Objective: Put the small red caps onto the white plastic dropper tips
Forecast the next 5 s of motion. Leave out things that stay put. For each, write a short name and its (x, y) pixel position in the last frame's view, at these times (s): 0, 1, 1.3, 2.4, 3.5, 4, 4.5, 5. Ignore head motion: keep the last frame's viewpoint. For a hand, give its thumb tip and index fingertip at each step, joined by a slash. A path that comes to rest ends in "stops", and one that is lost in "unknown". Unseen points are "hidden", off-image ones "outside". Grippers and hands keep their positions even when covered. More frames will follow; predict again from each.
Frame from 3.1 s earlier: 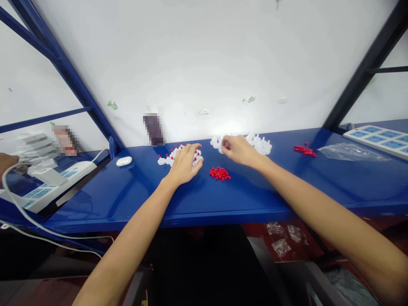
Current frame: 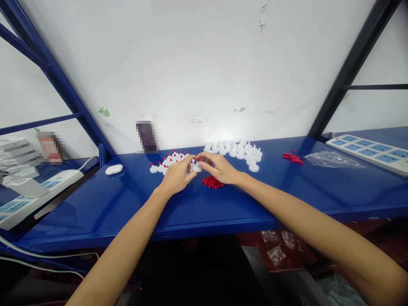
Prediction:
white plastic dropper tip: hidden hidden hidden (207, 164) (202, 172) (202, 172) (199, 169) (198, 168)
left hand: (194, 171)/(197, 160) (189, 166)/(193, 168) (193, 172)/(198, 175) (192, 169)/(197, 172) (198, 177)/(202, 175) (199, 177)/(205, 173) (201, 174)/(200, 166) (199, 172)/(201, 165)
right hand: (199, 165)/(195, 162) (203, 165)/(196, 162) (216, 160)/(212, 149) (208, 162)/(203, 163) (211, 174)/(211, 176) (206, 161)/(207, 166) (202, 158)/(202, 162) (203, 161)/(199, 164)

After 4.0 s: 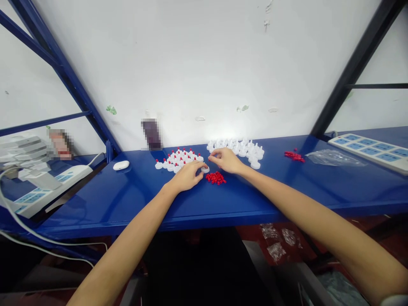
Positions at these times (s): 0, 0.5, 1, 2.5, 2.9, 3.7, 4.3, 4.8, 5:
small red cap: (210, 156) (205, 157) (204, 158) (200, 156) (206, 159) hidden hidden hidden hidden
left hand: (203, 173)/(208, 170) (205, 170)/(204, 162) (203, 169)/(205, 161) (199, 167)/(201, 154) (190, 160)/(194, 145) (202, 171)/(208, 170) (204, 169)/(212, 165) (205, 169)/(210, 169) (204, 169)/(209, 170)
right hand: (209, 158)/(210, 163) (206, 155)/(206, 159) (207, 158)/(203, 161) (204, 163)/(200, 158) (210, 162)/(206, 161) (214, 158)/(206, 155) (216, 158)/(210, 155) (217, 157)/(214, 159) (216, 158)/(211, 158)

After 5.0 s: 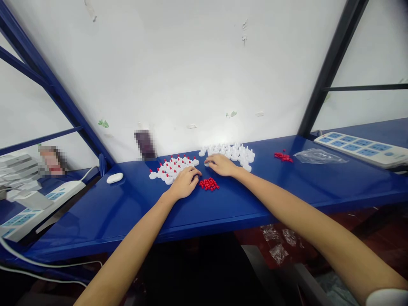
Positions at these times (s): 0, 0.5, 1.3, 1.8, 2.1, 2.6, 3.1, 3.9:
white plastic dropper tip: (207, 163) (190, 165) (192, 172) (192, 173) (192, 173) (195, 174) (196, 173) (198, 173)
left hand: (198, 176)/(202, 176) (198, 172)/(193, 158) (196, 176)/(195, 174) (196, 177)/(196, 175) (195, 178)/(196, 175) (200, 178)/(196, 178) (195, 177)/(196, 177) (196, 177)/(197, 175)
right hand: (209, 163)/(204, 164) (202, 170)/(187, 168) (202, 176)/(200, 177) (200, 187)/(203, 182) (203, 185)/(204, 184) (204, 160)/(203, 160) (198, 165)/(197, 166) (197, 164)/(197, 165)

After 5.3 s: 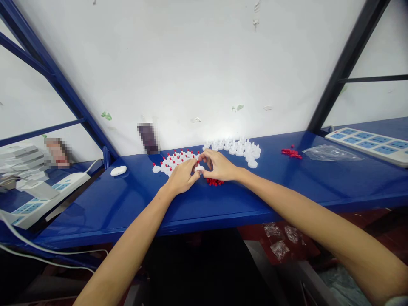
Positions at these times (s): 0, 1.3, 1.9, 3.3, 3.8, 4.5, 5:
small red cap: hidden hidden hidden hidden (208, 170) (203, 159) (199, 158)
left hand: (200, 170)/(199, 169) (197, 173)/(191, 174) (199, 165)/(201, 162) (200, 168)/(201, 161) (198, 164)/(198, 165) stops
right hand: (201, 173)/(201, 164) (198, 173)/(202, 177) (200, 166)/(201, 169) (202, 161)/(201, 159) (209, 171)/(208, 172) (204, 159)/(204, 161) (204, 162)/(198, 160)

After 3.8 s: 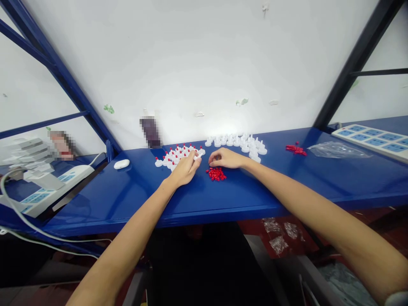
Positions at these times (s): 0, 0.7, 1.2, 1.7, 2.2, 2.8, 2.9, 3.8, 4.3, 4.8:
small red cap: (210, 165) (205, 153) (202, 153) (200, 150) (201, 152) hidden hidden hidden hidden hidden
left hand: (201, 158)/(200, 160) (203, 163)/(201, 160) (203, 162)/(201, 159) (199, 158)/(200, 155) (198, 163)/(203, 155) (199, 157)/(199, 154) (199, 157)/(199, 156) (198, 156)/(192, 164) (197, 159)/(192, 165) (194, 163)/(198, 151)
right hand: (212, 165)/(211, 166) (207, 154)/(206, 156) (206, 156)/(200, 155) (208, 159)/(195, 151) (208, 155)/(199, 154) (203, 162)/(193, 153) (203, 164)/(192, 156) (229, 146)/(225, 140) (226, 145)/(223, 141) (226, 149)/(226, 147)

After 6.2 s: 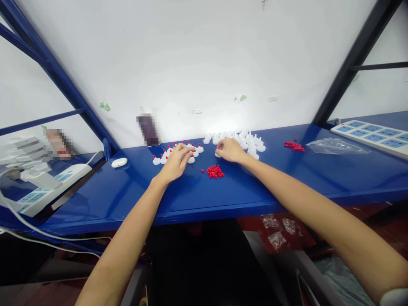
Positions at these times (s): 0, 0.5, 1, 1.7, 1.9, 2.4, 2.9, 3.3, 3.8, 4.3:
white plastic dropper tip: (218, 153) (217, 155) (215, 155) (194, 153) (188, 150) (195, 155) (194, 154) stops
small red cap: (202, 171) (202, 171) (202, 171) (202, 171) (202, 171) (200, 150) (198, 146) (195, 148) (202, 167) (198, 165)
left hand: (192, 152)/(196, 152) (195, 159)/(194, 159) (189, 159)/(190, 153) (199, 156)/(195, 152) (191, 151)/(186, 150) (200, 159)/(197, 154) (198, 157)/(197, 153) (199, 155)/(197, 154) (199, 155)/(196, 152) (196, 153)/(194, 151)
right hand: (218, 151)/(217, 152) (216, 150)/(218, 153) (215, 153)/(216, 153) (203, 152)/(199, 154) (202, 171)/(197, 171) (203, 152)/(197, 150) (201, 149)/(196, 147) (200, 152)/(196, 149) (208, 152)/(205, 151) (201, 163)/(197, 166)

